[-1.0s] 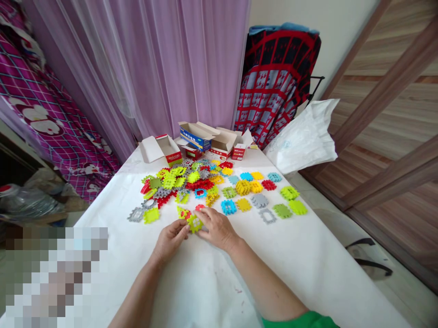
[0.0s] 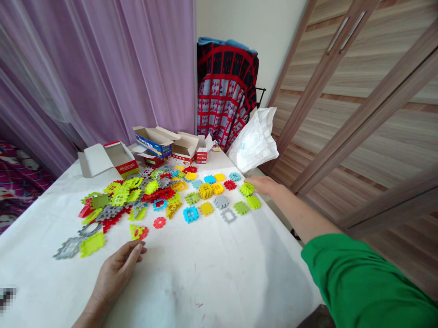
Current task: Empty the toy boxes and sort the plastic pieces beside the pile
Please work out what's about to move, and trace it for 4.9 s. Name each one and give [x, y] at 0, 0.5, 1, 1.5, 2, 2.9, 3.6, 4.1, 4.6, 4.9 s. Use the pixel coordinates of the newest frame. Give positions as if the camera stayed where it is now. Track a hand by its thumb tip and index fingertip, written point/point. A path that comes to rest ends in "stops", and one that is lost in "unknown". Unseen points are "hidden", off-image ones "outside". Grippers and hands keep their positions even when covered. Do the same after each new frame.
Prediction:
solid lime green square piece: [92, 244] [92, 244] [92, 244] [92, 244] [92, 244] [100, 247] [112, 247] [146, 252] [145, 254] [172, 232]
left hand: [143, 247]/[144, 247] [145, 248]/[144, 248] [145, 248]/[145, 247] [144, 247]/[145, 247] [139, 247]/[142, 248] [107, 252]/[101, 246] [101, 248]/[111, 248] [141, 244]/[144, 242] [144, 246]/[146, 244] [147, 251]/[150, 245]

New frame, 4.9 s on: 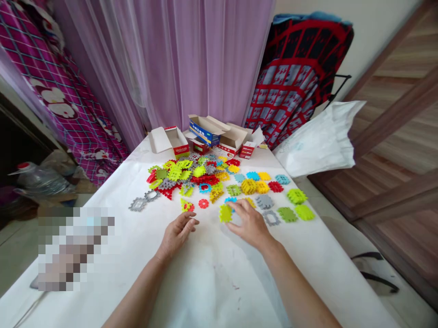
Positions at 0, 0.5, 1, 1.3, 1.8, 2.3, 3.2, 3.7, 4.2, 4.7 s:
solid lime green square piece: [226, 213] [323, 211] [317, 214] stops
left hand: [202, 221]/[201, 217] [204, 221]/[202, 217] [205, 221]/[201, 218] [204, 222]/[202, 218] [203, 221]/[202, 219] [197, 217]/[198, 216] [190, 175]/[180, 165] [190, 189]/[190, 180] [185, 178]/[185, 172] [203, 204]/[202, 195]
right hand: [223, 227]/[218, 210] [330, 220]/[318, 204] [327, 222]/[315, 207] [321, 222]/[314, 208] [307, 215]/[301, 203] [212, 215]/[205, 214] stops

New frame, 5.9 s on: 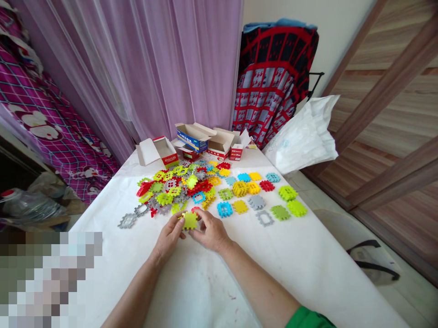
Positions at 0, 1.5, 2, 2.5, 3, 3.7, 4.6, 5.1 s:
solid lime green square piece: [190, 220] [298, 205] stops
solid lime green square piece: [192, 181] [192, 181] [192, 181] [192, 181] [192, 181] [192, 181] [189, 208] [184, 220]
left hand: [185, 218]/[187, 213] [188, 223]/[189, 219] [189, 224]/[189, 219] [188, 224]/[189, 220] [185, 222]/[188, 219] [166, 214]/[171, 215] [172, 214]/[177, 213] [177, 219]/[179, 216]
right hand: [193, 233]/[193, 212] [295, 210]/[310, 207] [294, 210]/[307, 208] [294, 211]/[309, 209] [305, 212]/[318, 206] [207, 190]/[209, 186] [200, 207]/[194, 207] [189, 231]/[192, 212]

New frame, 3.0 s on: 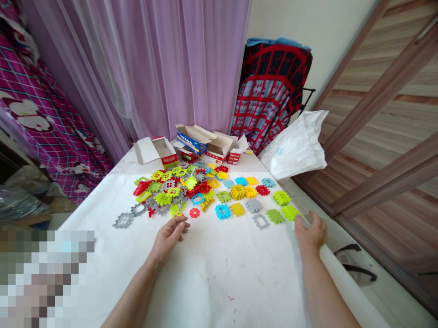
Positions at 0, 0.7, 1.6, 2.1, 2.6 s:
solid lime green square piece: [191, 182] [191, 182] [189, 208] [183, 220] [221, 210]
left hand: [185, 222]/[187, 220] [166, 214]/[170, 215] [172, 213]/[175, 213] [177, 219]/[177, 217] [178, 219]/[180, 217]
right hand: [297, 215]/[308, 210] [206, 191]/[207, 187] [200, 208]/[193, 208] [188, 231]/[191, 212] [224, 218]/[228, 208]

